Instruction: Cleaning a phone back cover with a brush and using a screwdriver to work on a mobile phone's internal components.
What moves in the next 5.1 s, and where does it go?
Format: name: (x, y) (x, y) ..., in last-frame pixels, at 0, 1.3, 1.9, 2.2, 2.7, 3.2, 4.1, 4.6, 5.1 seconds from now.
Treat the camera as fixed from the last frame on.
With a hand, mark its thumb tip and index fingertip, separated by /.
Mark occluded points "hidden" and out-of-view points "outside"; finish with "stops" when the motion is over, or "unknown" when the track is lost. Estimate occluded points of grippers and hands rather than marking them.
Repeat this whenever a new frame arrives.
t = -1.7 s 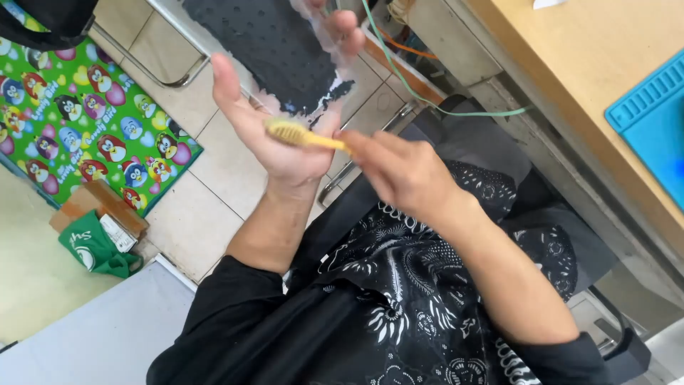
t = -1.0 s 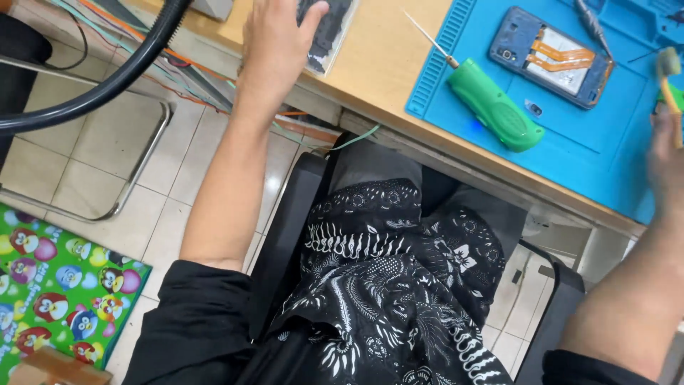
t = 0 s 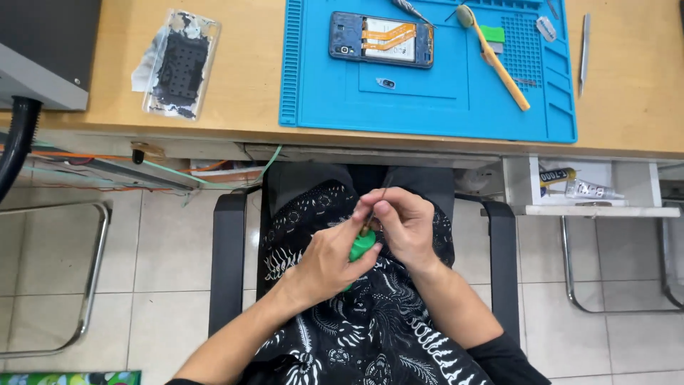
green rotary tool with metal shaft: (361, 246) (335, 237) (345, 274) (342, 286) (333, 303) (333, 303) (333, 310) (336, 310) (342, 305)
slim metal blade tool: (585, 53) (613, 78) (456, 215) (413, 226) (394, 230) (394, 228) (399, 229) (451, 175) (435, 209)
left hand: (384, 245)/(376, 231) (342, 237)/(337, 225) (354, 264)/(370, 241) (351, 267)/(371, 248) (337, 270)/(364, 270) (339, 273)/(366, 272) (335, 272)/(369, 281) (341, 276)/(373, 282) (345, 266)/(380, 274)
right hand: (377, 204)/(362, 199) (632, 83)/(625, 81) (459, 217)/(449, 207) (412, 222)/(398, 216) (391, 225)/(380, 222) (390, 225)/(378, 219) (396, 230)/(387, 222) (453, 169)/(446, 170) (402, 208)/(408, 213)

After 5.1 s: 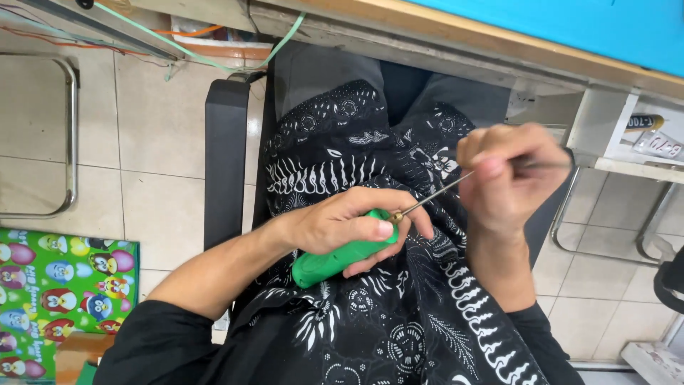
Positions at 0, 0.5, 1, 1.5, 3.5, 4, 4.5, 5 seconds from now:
clear phone back cover with black patch: outside outside outside outside (244, 165) (274, 167) (246, 196) (312, 155)
green rotary tool with metal shaft: (355, 242) (344, 242) (348, 230) (367, 214) (464, 301) (462, 319) (460, 338) (396, 234)
slim metal blade tool: (529, 165) (462, 178) hidden hidden hidden hidden hidden hidden
left hand: (393, 229)/(428, 237) (377, 232)/(413, 238) (375, 222)/(407, 220) (399, 192)/(401, 198) (5, 60)/outside (57, 83)/outside (87, 164)/(325, 32) (327, 156)/(330, 76)
right hand: (487, 157)/(485, 162) (466, 178)/(443, 171) (659, 82)/(641, 72) outside (578, 371)/(583, 327) unknown

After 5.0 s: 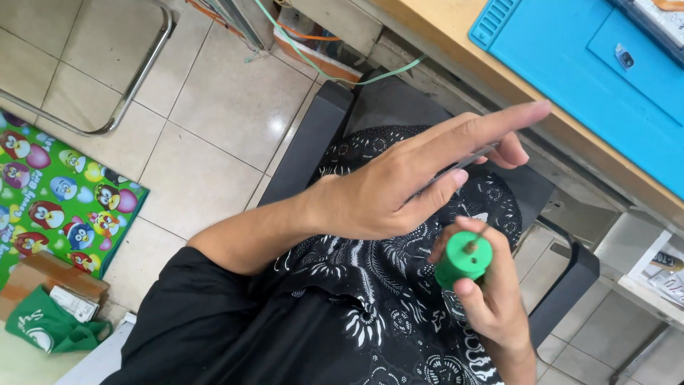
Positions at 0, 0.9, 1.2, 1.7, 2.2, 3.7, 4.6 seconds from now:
clear phone back cover with black patch: (465, 163) (447, 171) (449, 170) (448, 170) (398, 185) (385, 186) (393, 187)
green rotary tool with metal shaft: (465, 259) (460, 264) (461, 265) (498, 259) (462, 249) (436, 246) (433, 243)
left hand: (470, 169)/(525, 111) (468, 185)/(500, 79) (466, 190)/(490, 70) (481, 205)/(485, 64) (420, 114)/(413, 182) (426, 105)/(395, 165) (406, 96)/(390, 162)
right hand: (462, 282)/(459, 222) (432, 273)/(450, 234) (432, 274)/(449, 235) (467, 271)/(491, 225) (428, 263)/(456, 214) (406, 251)/(429, 219) (403, 247)/(428, 216)

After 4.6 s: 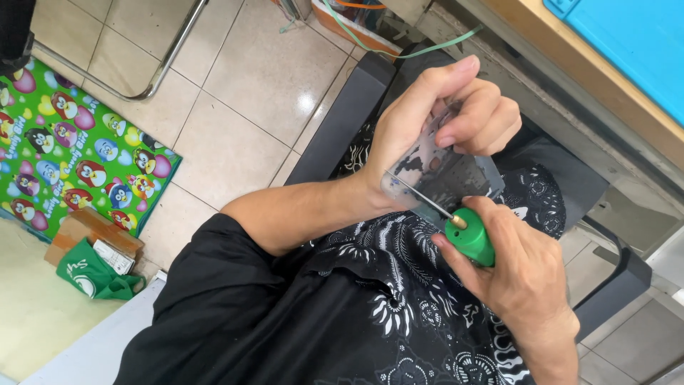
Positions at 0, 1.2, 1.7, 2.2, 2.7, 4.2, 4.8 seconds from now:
clear phone back cover with black patch: (444, 171) hidden (419, 187) (447, 167) (499, 157) (609, 83) (446, 37)
green rotary tool with metal shaft: (470, 235) (502, 250) (536, 257) (548, 246) (526, 218) (631, 203) (482, 208)
left hand: (473, 64)/(441, 143) (506, 71)/(485, 151) (514, 81)/(488, 153) (498, 57)/(483, 115) (570, 180)/(538, 156) (492, 135)/outside (402, 52)/(555, 5)
right hand: (436, 237)/(468, 206) (466, 248)/(500, 215) (493, 255)/(541, 221) (478, 258)/(543, 213) (481, 197)/(532, 188) (599, 172)/(653, 180) (452, 213)/(481, 178)

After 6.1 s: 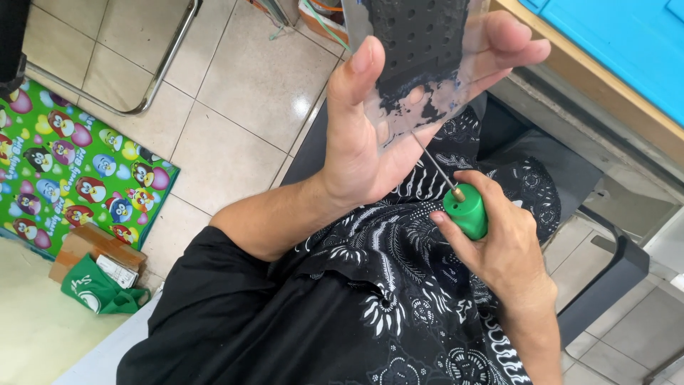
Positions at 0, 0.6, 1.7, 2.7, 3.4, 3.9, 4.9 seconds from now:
clear phone back cover with black patch: (415, 37) (413, 38) (407, 46) (404, 45) (424, 12) (538, 137) outside
green rotary tool with metal shaft: (466, 210) (462, 211) (441, 215) (436, 215) (486, 219) (550, 187) outside
left hand: (372, 38)/(500, 35) (371, 45)/(511, 43) (319, 67)/(474, 45) (347, 83)/(478, 54) (432, 113)/(503, 97) (506, 164)/(644, 32) unknown
right hand: (433, 217)/(458, 178) (431, 218)/(454, 181) (409, 225)/(430, 183) (408, 225)/(424, 184) (453, 230)/(475, 190) (507, 169)/(558, 160) outside

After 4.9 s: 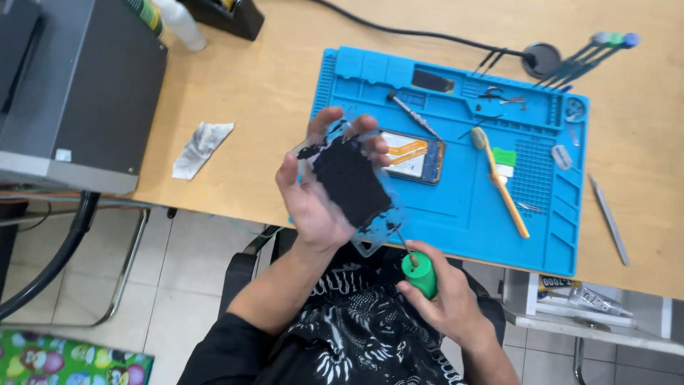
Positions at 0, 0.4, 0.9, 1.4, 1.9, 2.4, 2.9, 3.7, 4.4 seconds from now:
clear phone back cover with black patch: (348, 184) (341, 168) (313, 161) (315, 154) (310, 155) (310, 155) (314, 154) (312, 143) (308, 144)
green rotary tool with metal shaft: (419, 273) (428, 262) (432, 262) (419, 257) (417, 257) (414, 257) (412, 261) (425, 225) (420, 250)
left hand: (289, 152)/(338, 113) (283, 150)/(332, 112) (242, 139)/(289, 98) (253, 127)/(292, 105) (249, 129)/(288, 110) (249, 131)/(286, 113) (251, 124)/(293, 111) (292, 148)/(350, 117) (295, 149)/(354, 121)
right hand: (400, 284)/(407, 245) (407, 277)/(418, 238) (410, 278)/(422, 241) (397, 267)/(410, 235) (395, 270)/(407, 238) (392, 268)/(404, 239) (390, 274)/(400, 239) (407, 239)/(425, 209) (400, 264)/(413, 234)

